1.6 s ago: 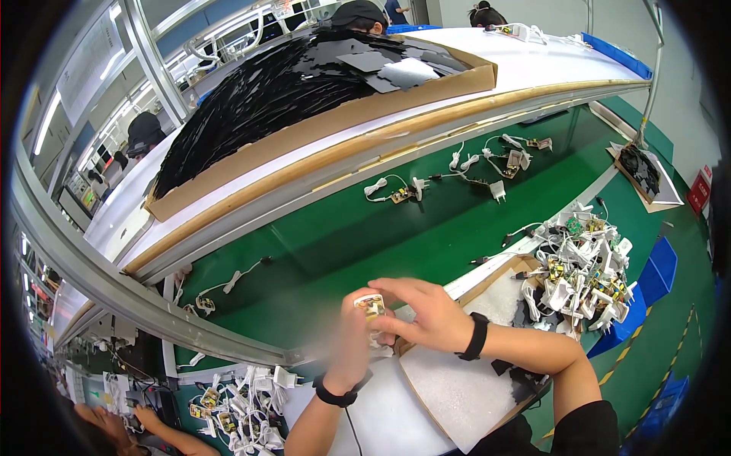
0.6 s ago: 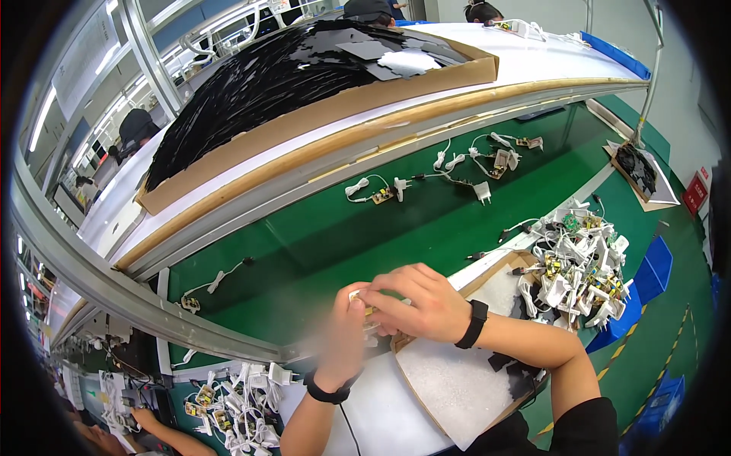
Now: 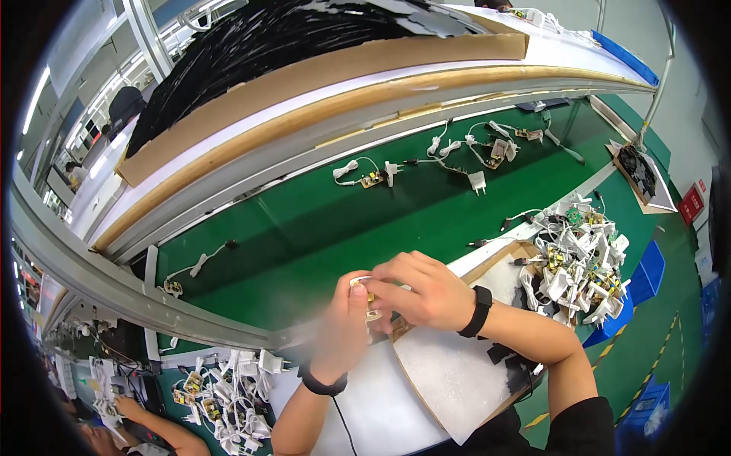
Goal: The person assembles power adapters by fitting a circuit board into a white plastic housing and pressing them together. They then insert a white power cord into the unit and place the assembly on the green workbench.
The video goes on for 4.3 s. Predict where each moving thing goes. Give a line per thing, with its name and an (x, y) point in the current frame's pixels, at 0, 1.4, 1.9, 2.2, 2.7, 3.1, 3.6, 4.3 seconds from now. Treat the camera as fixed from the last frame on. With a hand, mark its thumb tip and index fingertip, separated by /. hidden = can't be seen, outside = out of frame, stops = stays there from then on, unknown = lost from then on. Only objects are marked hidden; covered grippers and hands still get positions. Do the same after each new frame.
white power adapter with circuit board and cord: (368, 296) (348, 278) (345, 278) (352, 277) (346, 279) (349, 285) (351, 286) (332, 300)
left hand: (356, 283)/(372, 274) (360, 287)/(345, 260) (359, 288)/(340, 259) (371, 293)/(348, 263) (371, 296)/(343, 263) (369, 297)/(346, 268) (368, 291)/(353, 273) (326, 287)/(340, 281)
right hand: (388, 304)/(369, 286) (355, 294)/(356, 276) (352, 294)/(357, 281) (356, 292)/(363, 282) (351, 293)/(359, 281) (350, 300)/(357, 278) (353, 298)/(346, 269) (338, 296)/(324, 278)

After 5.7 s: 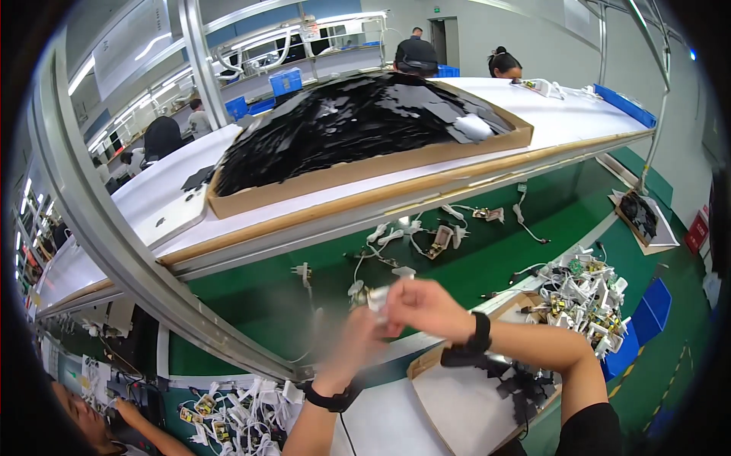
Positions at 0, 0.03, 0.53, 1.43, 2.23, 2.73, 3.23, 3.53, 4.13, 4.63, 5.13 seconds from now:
white power adapter with circuit board and cord: (376, 301) (382, 306) (432, 308) (417, 303) (430, 280) (473, 273) (426, 316) (432, 304) (405, 300) (407, 304) (421, 313)
small black insulating sheet: hidden hidden hidden (511, 338) (527, 334) hidden hidden hidden hidden hidden hidden
left hand: (378, 318)/(383, 307) (384, 319)/(388, 307) (431, 336)/(426, 320) (417, 292)/(422, 294) (428, 282)/(432, 276) (466, 280)/(464, 269) (422, 314)/(425, 308) (418, 306)/(418, 305) (395, 294)/(401, 283) (387, 301)/(405, 289) (411, 307)/(420, 296)
right hand: (389, 297)/(390, 296) (393, 312)/(393, 310) (429, 308)/(433, 298) (520, 349)/(514, 327) (527, 333)/(522, 327) (483, 294)/(482, 285) (431, 323)/(433, 274) (454, 311)/(453, 265) (432, 322)/(426, 309) (431, 325)/(424, 316) (435, 313)/(433, 300)

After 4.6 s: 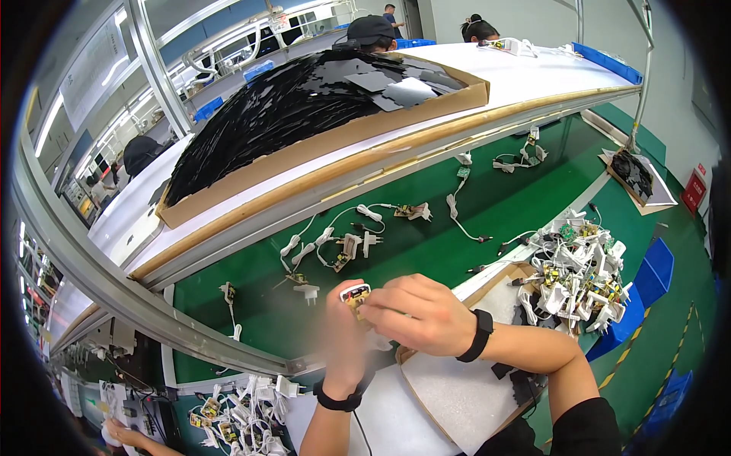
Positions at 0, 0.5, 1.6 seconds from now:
white power adapter with circuit board and cord: (356, 300) (372, 308) (372, 314)
left hand: (334, 298)/(358, 282) (357, 304)/(373, 289) (359, 304)/(380, 294)
right hand: (385, 321)/(370, 313) (388, 307)/(383, 294) (381, 328)/(375, 304)

